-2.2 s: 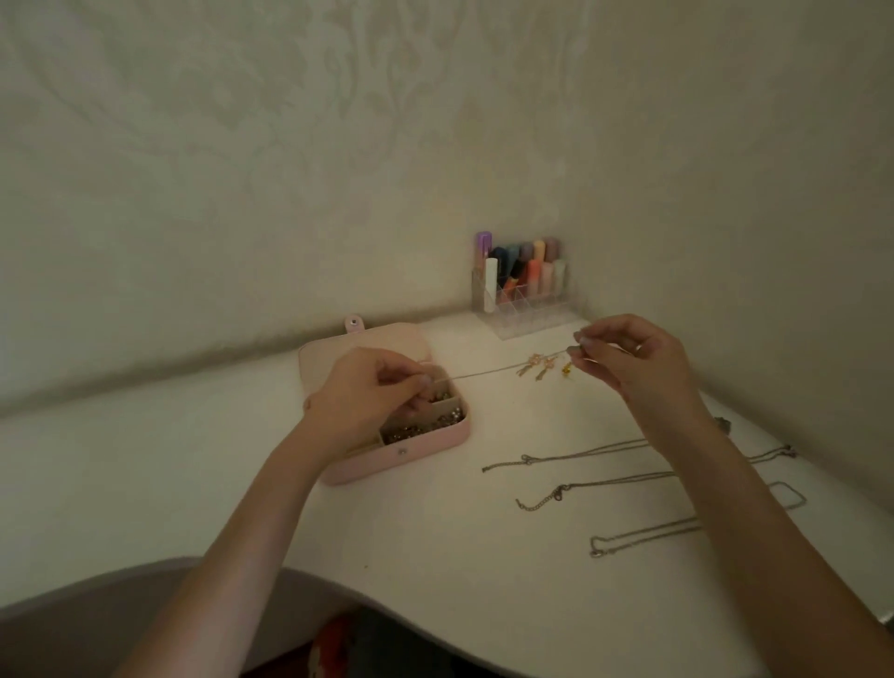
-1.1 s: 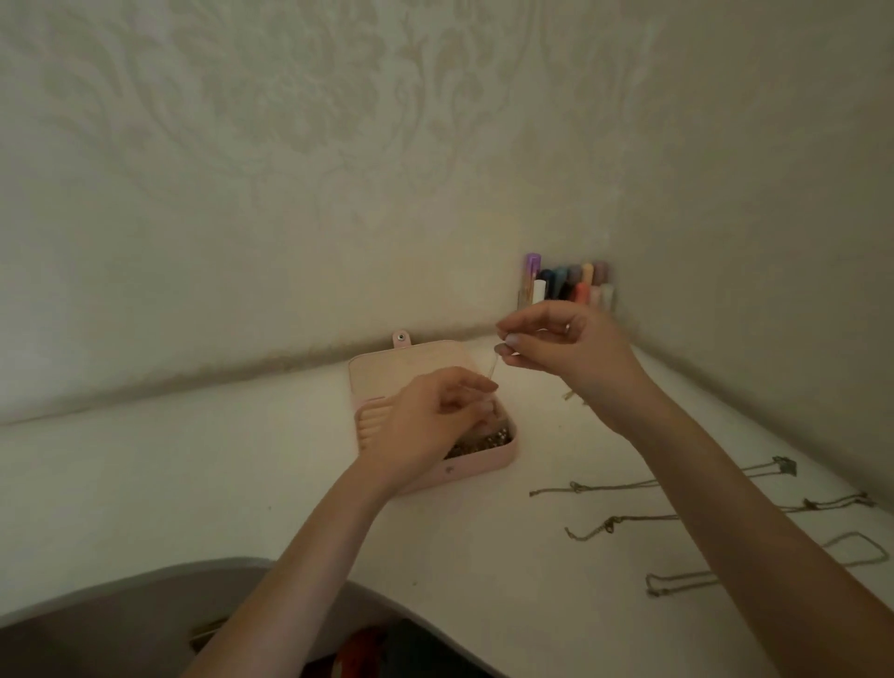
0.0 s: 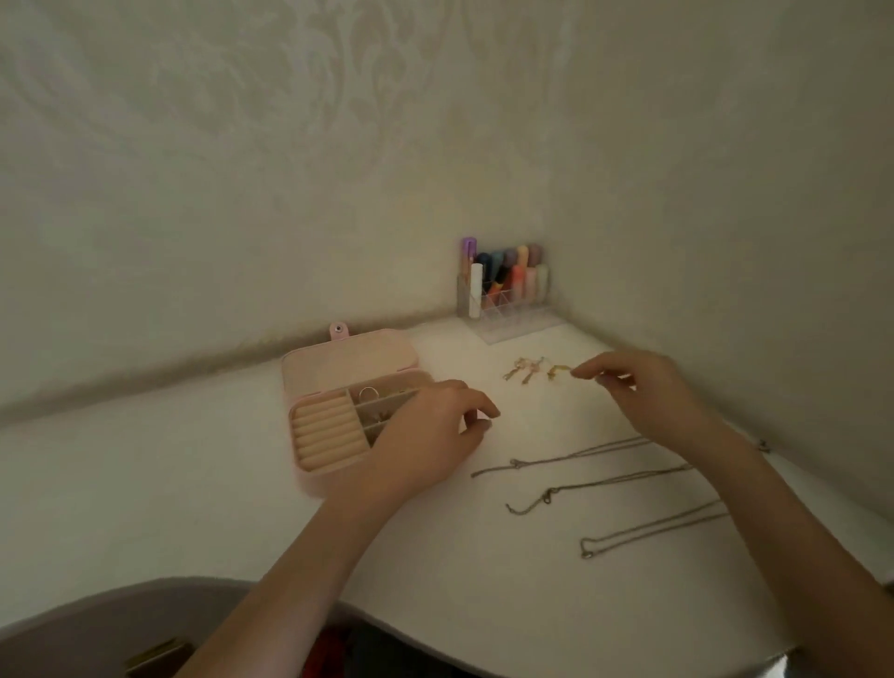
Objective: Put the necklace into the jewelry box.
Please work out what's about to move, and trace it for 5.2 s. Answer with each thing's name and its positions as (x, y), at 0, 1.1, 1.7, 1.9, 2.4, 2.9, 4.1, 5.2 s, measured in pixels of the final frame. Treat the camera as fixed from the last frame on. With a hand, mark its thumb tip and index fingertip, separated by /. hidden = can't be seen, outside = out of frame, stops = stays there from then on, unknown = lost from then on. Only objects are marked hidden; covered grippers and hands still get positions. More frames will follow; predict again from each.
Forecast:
silver necklace with large pendant: (594, 450) (641, 439) (580, 441) (581, 440) (581, 439) (592, 381) (544, 358) (447, 344)
left hand: (485, 413)/(499, 407) (606, 386)/(609, 370) (574, 368)/(583, 373) (572, 365)/(577, 372) (592, 369)/(587, 380) (574, 374)/(577, 383) (450, 362)/(452, 366) (405, 418)/(416, 377)
right hand: (600, 374)/(572, 375) (641, 380)/(628, 363) (597, 370)/(594, 341) (594, 384)/(588, 353) (604, 364)/(597, 341) (665, 348)/(661, 329) (647, 337)/(654, 330) (460, 265)/(464, 251)

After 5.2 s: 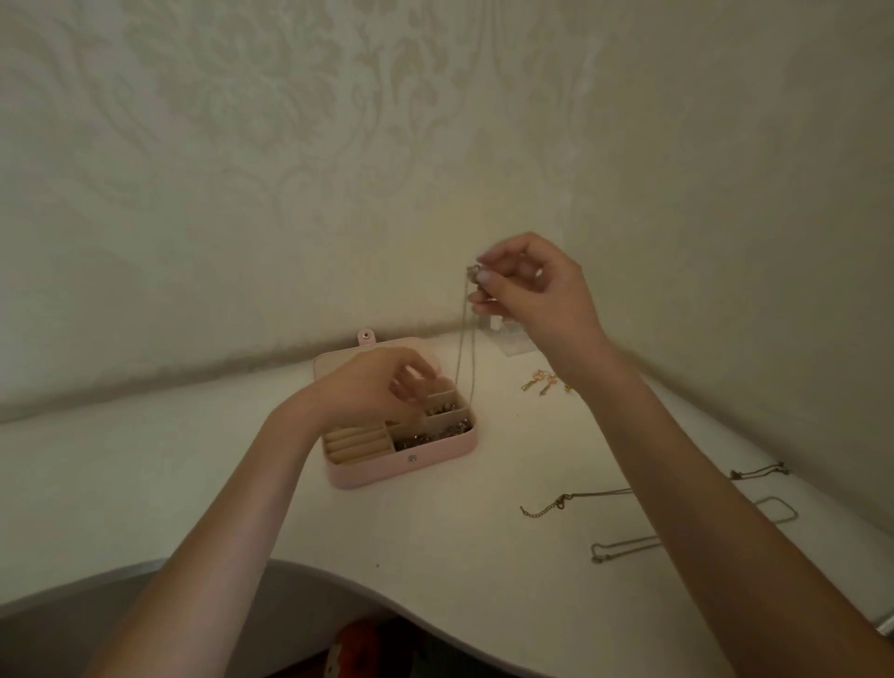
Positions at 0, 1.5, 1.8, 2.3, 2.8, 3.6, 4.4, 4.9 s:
silver necklace with large pendant: (467, 350) (457, 419) (453, 421) hidden hidden hidden hidden hidden
dark necklace with small charms: (624, 491) (624, 491) (624, 491) (624, 491) (624, 491) (650, 480) (581, 462) (583, 426)
left hand: (425, 419)/(436, 381) (469, 422)/(455, 407) (468, 420)/(454, 409) (454, 418)/(467, 410) (456, 421)/(467, 405) (617, 412)/(616, 400) (574, 394)/(566, 377) (561, 416)/(574, 409)
right hand: (481, 278)/(485, 265) (454, 419)/(461, 401) (458, 412)/(457, 395) (601, 392)/(601, 383) (761, 456)/(743, 445) (626, 404)/(629, 366) (582, 392)/(576, 394) (646, 348)/(634, 353)

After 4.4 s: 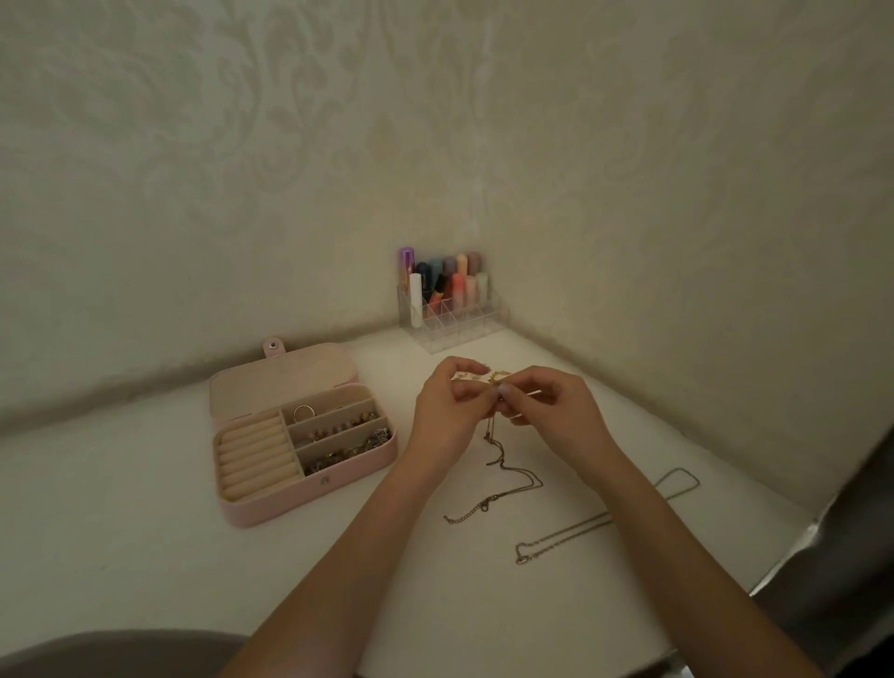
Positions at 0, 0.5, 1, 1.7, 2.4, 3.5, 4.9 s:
dark necklace with small charms: (503, 461) (502, 424) (486, 416) (386, 361) (351, 333) (359, 372) hidden
left hand: (494, 390)/(485, 373) (483, 414)/(495, 405) (490, 389)/(473, 349) (357, 415)/(359, 420) (325, 366)/(329, 371) (336, 421)/(335, 418) (390, 448)/(383, 449)
right hand: (502, 387)/(495, 390) (559, 338)/(548, 343) (482, 290)/(475, 302) (457, 238)/(449, 253) (390, 198)/(379, 210) (354, 323)/(351, 337) (507, 409)/(507, 412)

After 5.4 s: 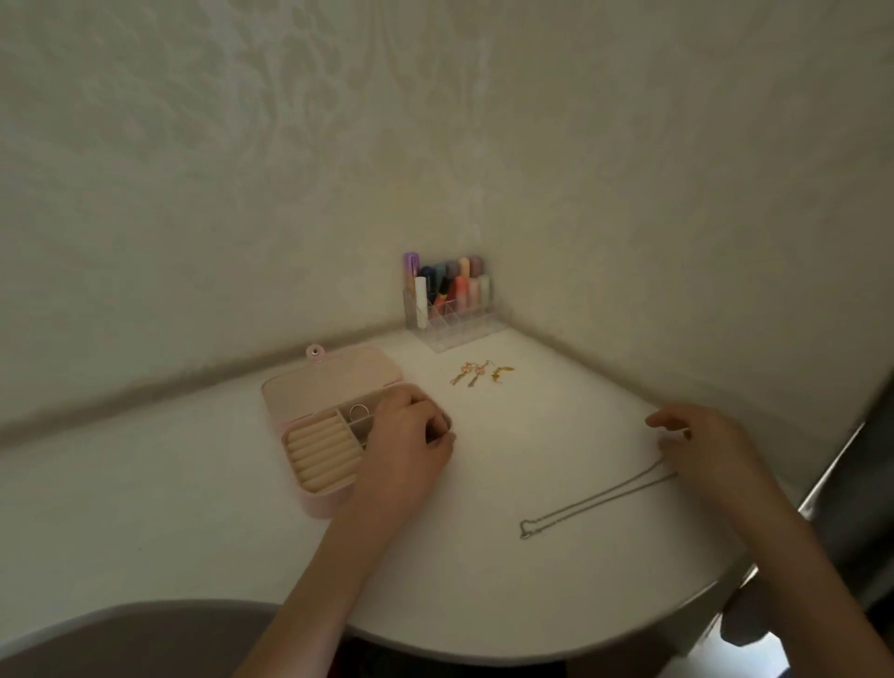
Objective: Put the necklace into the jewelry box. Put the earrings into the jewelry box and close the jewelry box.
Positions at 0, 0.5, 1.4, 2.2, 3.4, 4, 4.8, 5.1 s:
plain silver chain necklace: (615, 492) (613, 489) (423, 355) (395, 356) hidden hidden hidden hidden
gold dangling earring: (462, 372) (462, 372) (462, 372) (462, 372) (462, 372) (462, 371) (386, 363) (382, 377)
left hand: (447, 436)/(447, 440) (570, 414)/(561, 390) (398, 401)/(402, 406) (391, 434)/(395, 421) (387, 417)/(397, 400) (309, 371)/(303, 355) (383, 384)/(383, 356) (382, 383)/(376, 369)
right hand: (662, 444)/(644, 424) (637, 412)/(627, 398) (458, 292)/(449, 306) (405, 306)/(389, 319) (516, 343)/(508, 338) (458, 360)/(461, 361) (389, 369)/(384, 355) (383, 375)/(377, 366)

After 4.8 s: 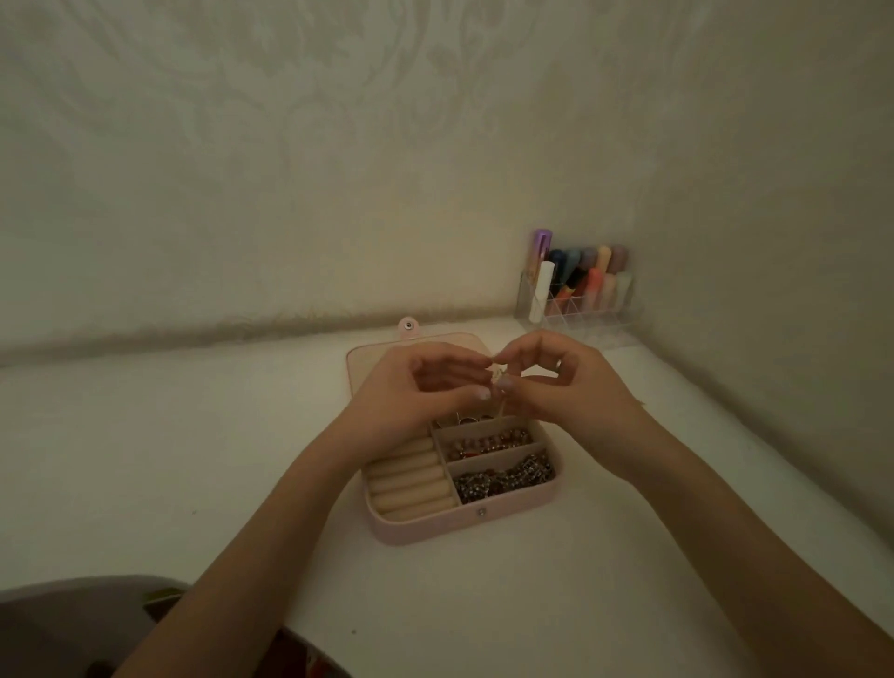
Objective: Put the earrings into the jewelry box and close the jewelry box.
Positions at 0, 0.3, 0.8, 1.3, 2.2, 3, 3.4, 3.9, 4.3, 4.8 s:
gold dangling earring: (499, 377) (489, 393) (485, 385) (481, 387) (403, 427) (399, 433) (400, 433) (391, 437) (394, 442) (395, 447)
left hand: (485, 397)/(493, 362) (485, 395)/(481, 377) (475, 382)/(470, 379) (464, 391)/(460, 377) (384, 411)/(390, 408) (387, 424)/(391, 417) (393, 420)/(390, 417) (382, 422)/(384, 415) (386, 426)/(386, 415) (412, 381)/(417, 380)
right hand: (497, 381)/(495, 364) (489, 386)/(484, 374) (485, 396)/(488, 370) (495, 380)/(494, 368) (429, 429)/(412, 433) (430, 442)/(406, 441) (430, 443)/(406, 443) (409, 464)/(382, 462) (527, 351)/(517, 342) (643, 394)/(640, 383)

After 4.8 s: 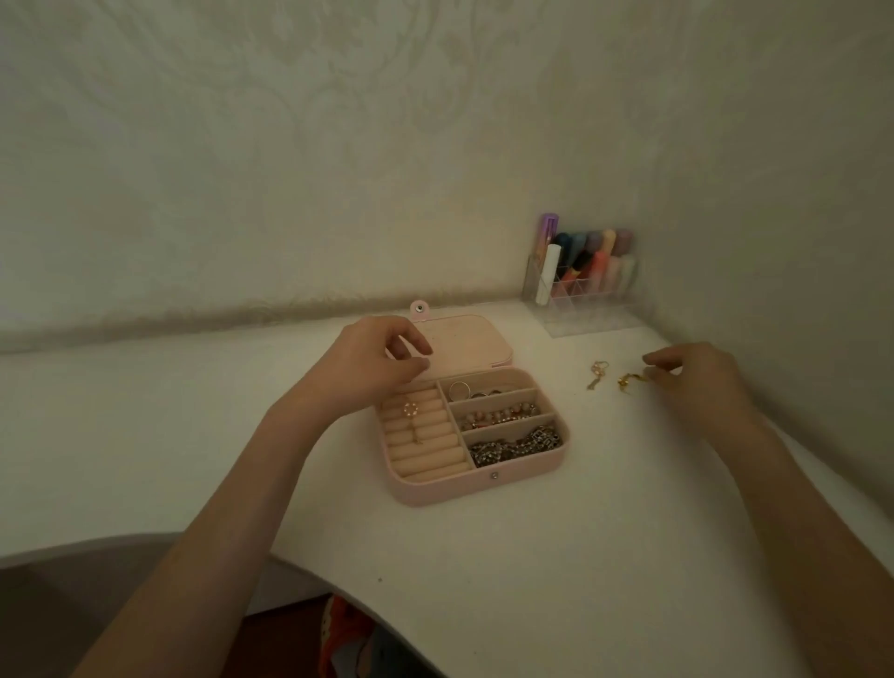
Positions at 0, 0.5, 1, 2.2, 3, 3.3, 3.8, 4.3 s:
gold dangling earring: (598, 373) (578, 359) (558, 345) (522, 357) (446, 396) (435, 382) (438, 362) (441, 386)
left hand: (427, 358)/(431, 356) (524, 363)/(533, 356) (554, 356)/(550, 335) (496, 351)/(497, 340) (412, 376)/(425, 374) (425, 374)/(439, 358) (423, 363)/(430, 346) (424, 376)/(424, 373)
right hand: (647, 370)/(644, 360) (599, 368)/(592, 381) (565, 334)/(559, 320) (524, 365)/(515, 338) (457, 401)/(427, 380) (445, 385)/(423, 359) (448, 364)/(434, 333) (445, 383)/(435, 357)

